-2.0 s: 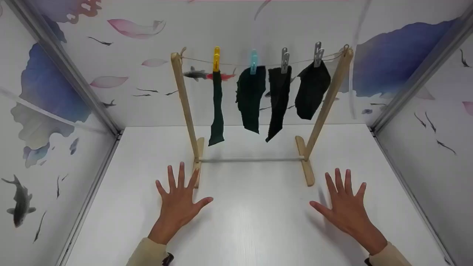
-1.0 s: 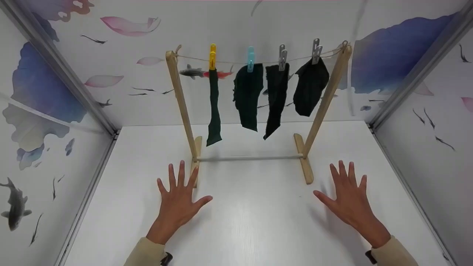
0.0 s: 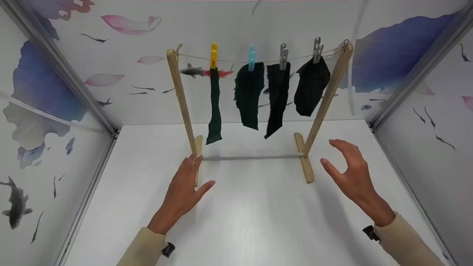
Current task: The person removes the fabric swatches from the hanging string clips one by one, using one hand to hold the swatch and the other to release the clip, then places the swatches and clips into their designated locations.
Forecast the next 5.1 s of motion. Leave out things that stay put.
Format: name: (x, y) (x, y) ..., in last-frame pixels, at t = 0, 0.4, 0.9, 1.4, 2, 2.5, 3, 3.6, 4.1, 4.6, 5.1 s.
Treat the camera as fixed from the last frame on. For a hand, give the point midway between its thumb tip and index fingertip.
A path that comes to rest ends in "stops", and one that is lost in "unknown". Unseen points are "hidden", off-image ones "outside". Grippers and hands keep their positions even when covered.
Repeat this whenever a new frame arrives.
left hand: (212, 169) (213, 164) (214, 154) (213, 144) (211, 123) (215, 104) (217, 88) (221, 79) (223, 81) stops
right hand: (329, 152) (328, 142) (328, 127) (324, 111) (308, 84) (276, 65) (250, 53) (224, 52) (217, 50) stops

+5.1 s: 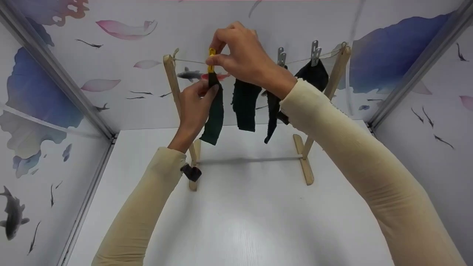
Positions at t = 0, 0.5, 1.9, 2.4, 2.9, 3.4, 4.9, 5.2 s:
narrow dark green fabric strip: (216, 111) (217, 116) (215, 133) (214, 142) (215, 159) (214, 178) (218, 198) (219, 196)
yellow clothespin: (211, 58) (214, 54) (223, 60) (231, 77) (251, 100) (272, 128) (293, 178) (297, 184)
left hand: (221, 87) (219, 90) (217, 109) (216, 118) (219, 137) (219, 158) (225, 184) (226, 180)
right hand: (213, 58) (217, 52) (225, 60) (237, 78) (260, 101) (279, 130) (299, 179) (304, 186)

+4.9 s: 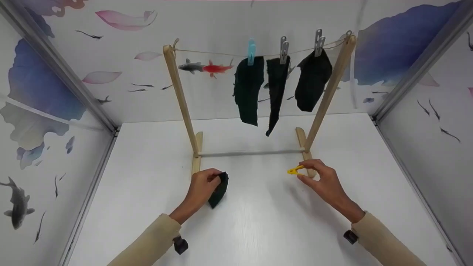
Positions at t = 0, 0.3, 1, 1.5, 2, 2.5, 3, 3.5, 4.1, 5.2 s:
narrow dark green fabric strip: (220, 191) (220, 188) (217, 184) (217, 181) (217, 180) (216, 182) (219, 189) stops
yellow clothespin: (295, 171) (298, 177) (308, 186) stops
left hand: (227, 176) (228, 173) (221, 164) (222, 161) (221, 160) (222, 163) (233, 173) (228, 162) (222, 158) (218, 143)
right hand: (301, 172) (306, 179) (315, 188) (316, 188) (316, 190) (316, 190) (316, 190) (317, 189) (325, 179) (347, 136)

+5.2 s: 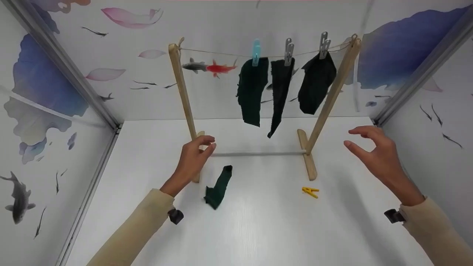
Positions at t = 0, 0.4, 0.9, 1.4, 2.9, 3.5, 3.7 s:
left hand: (220, 143) (224, 133) (231, 119) (236, 107) (251, 88) (252, 83) (252, 82)
right hand: (349, 139) (346, 126) (342, 100) (334, 77) (296, 47) (270, 46) (264, 47)

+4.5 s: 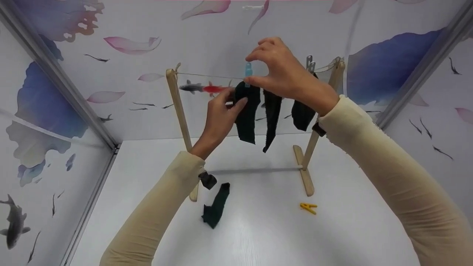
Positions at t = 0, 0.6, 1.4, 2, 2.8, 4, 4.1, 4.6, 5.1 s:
wide dark green fabric swatch: (248, 109) (248, 110) (244, 111) (237, 119) (219, 132) (202, 160) (201, 163) (198, 185) (196, 199)
light blue clothespin: (248, 73) (247, 75) (250, 78) (258, 68) (270, 68) (298, 124) (300, 129) (303, 167) (301, 187)
left hand: (249, 97) (249, 95) (246, 97) (239, 104) (221, 117) (203, 150) (203, 153) (200, 175) (199, 189)
right hand: (249, 73) (249, 73) (256, 75) (266, 67) (278, 69) (309, 126) (310, 132) (310, 168) (308, 187)

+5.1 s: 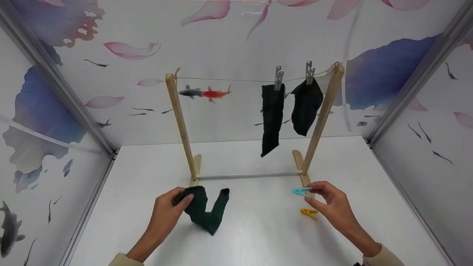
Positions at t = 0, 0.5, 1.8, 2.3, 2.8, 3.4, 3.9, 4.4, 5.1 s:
wide dark green fabric swatch: (195, 205) (193, 215) (179, 226) (180, 225) (178, 224) stops
light blue clothespin: (302, 192) (302, 204) (302, 229) (307, 227) stops
left hand: (198, 194) (194, 204) (178, 214) (181, 212) (179, 211) (175, 206) (168, 204) (170, 197) (176, 187)
right hand: (309, 193) (308, 204) (309, 227) (314, 226) (316, 226) (316, 225) (317, 223) (329, 205) (340, 182)

